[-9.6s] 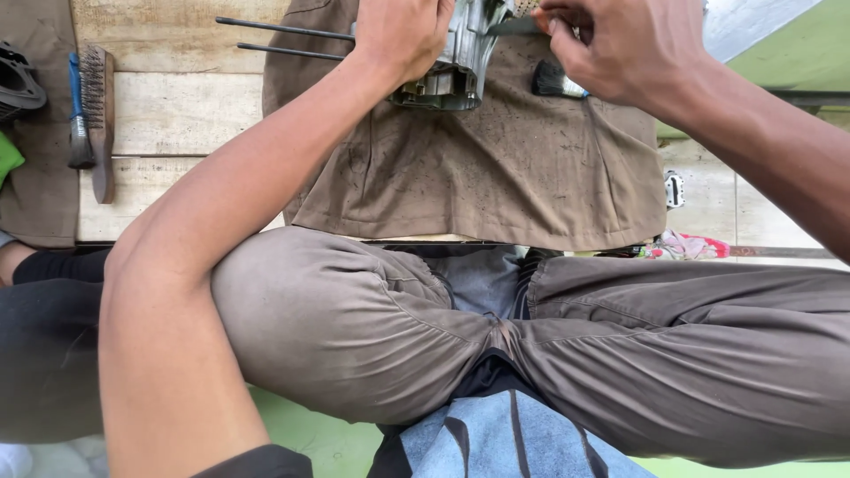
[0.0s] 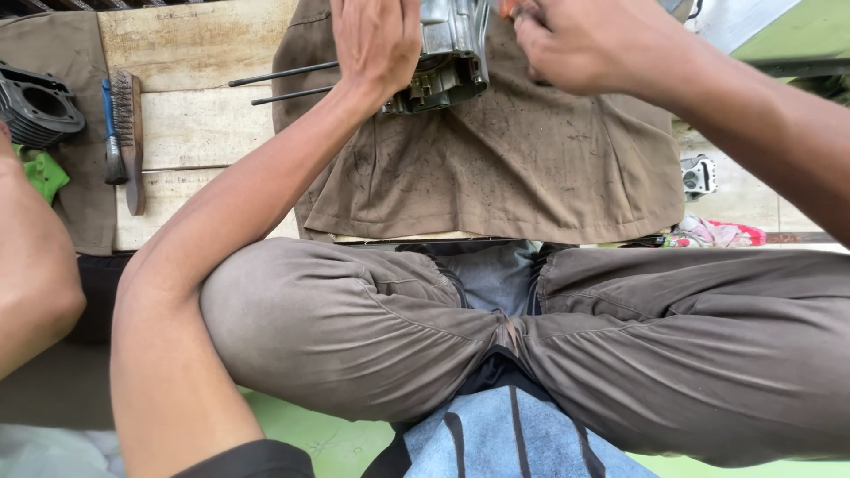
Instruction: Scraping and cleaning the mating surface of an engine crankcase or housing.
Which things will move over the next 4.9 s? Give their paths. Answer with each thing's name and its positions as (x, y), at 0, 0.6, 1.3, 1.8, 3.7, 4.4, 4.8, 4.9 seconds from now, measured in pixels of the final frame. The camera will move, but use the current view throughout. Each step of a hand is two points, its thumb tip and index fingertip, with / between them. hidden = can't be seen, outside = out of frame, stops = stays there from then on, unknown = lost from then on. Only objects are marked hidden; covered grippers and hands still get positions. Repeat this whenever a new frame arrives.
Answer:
silver engine crankcase with long studs: hidden (437, 47) (441, 53) (441, 7) (414, 57) stops
knife with orange-brown handle: (505, 7) (501, 19) (503, 22) outside hidden (454, 38) (450, 51) (449, 33)
right hand: (529, 35)/(526, 33) (525, 41)/(513, 3) (528, 28)/outside (520, 14)/outside (479, 0)/outside (478, 63)/(471, 28) (474, 57)/(479, 35) (469, 45)/(476, 29)

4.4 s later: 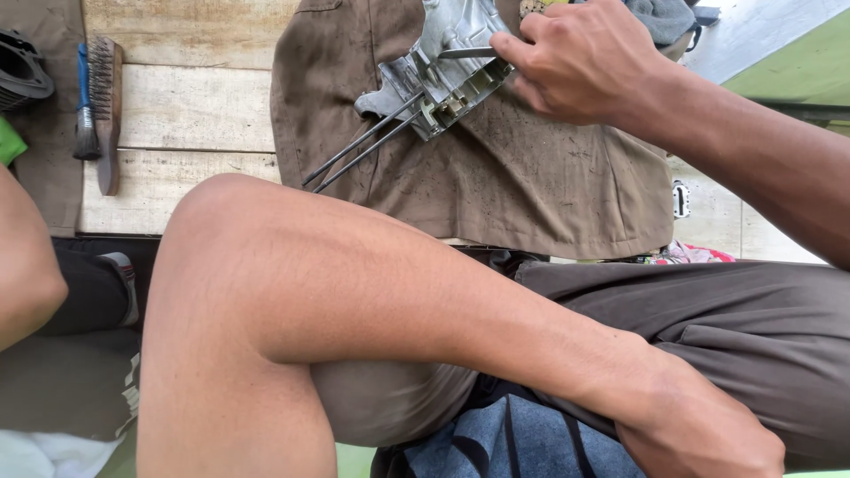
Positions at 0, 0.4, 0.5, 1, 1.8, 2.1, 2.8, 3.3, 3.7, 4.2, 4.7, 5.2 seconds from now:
knife with orange-brown handle: (489, 52) (484, 65) (488, 47) (481, 54) (473, 61) (459, 61) (447, 66) (450, 70) (461, 64) (478, 47) (474, 45) (459, 55)
left hand: (699, 469)/(704, 449) (704, 461)/(708, 437) (705, 463)/(707, 439) outside/(697, 460) (701, 467)/(699, 436) (696, 468)/(696, 439) (697, 467)/(693, 436) outside outside outside outside outside
right hand: (512, 81)/(507, 43) (511, 75)/(516, 51) (510, 62)/(515, 46) (509, 67)/(517, 48) (514, 48)/(489, 35) (505, 64)/(459, 50) (515, 76)/(462, 55) (512, 82)/(461, 63) (518, 81)/(466, 62) (523, 75)/(485, 48) (517, 71)/(476, 46) (503, 83)/(471, 47)

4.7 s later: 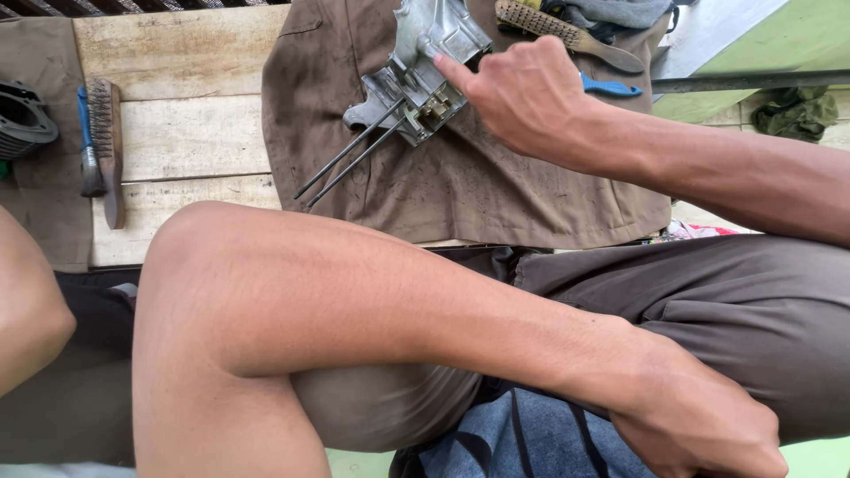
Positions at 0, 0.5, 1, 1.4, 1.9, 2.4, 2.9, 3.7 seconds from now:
knife with orange-brown handle: (434, 56) (421, 66) (425, 74) (419, 80) (425, 89) (430, 98) (421, 80) (433, 61)
left hand: outside/(725, 469) outside outside outside/(719, 475) (703, 439)/(695, 414) (699, 452)/(698, 430) outside/(718, 468) outside
right hand: (479, 78)/(437, 56) (467, 90)/(433, 58) (469, 93)/(435, 69) (471, 110)/(430, 83) (457, 108)/(443, 87) (486, 111)/(440, 89) (469, 60)/(430, 59) (470, 45)/(432, 57)

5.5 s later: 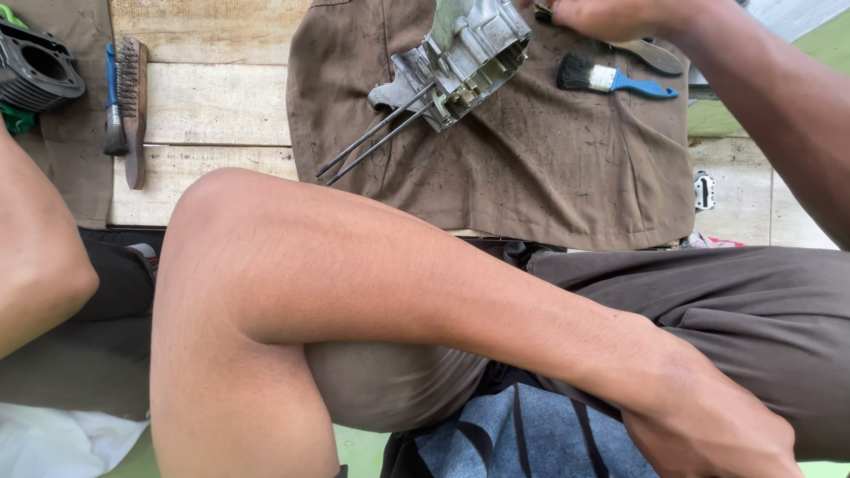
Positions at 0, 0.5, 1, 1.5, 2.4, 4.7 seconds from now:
knife with orange-brown handle: hidden (538, 12) (674, 44) (644, 125) stops

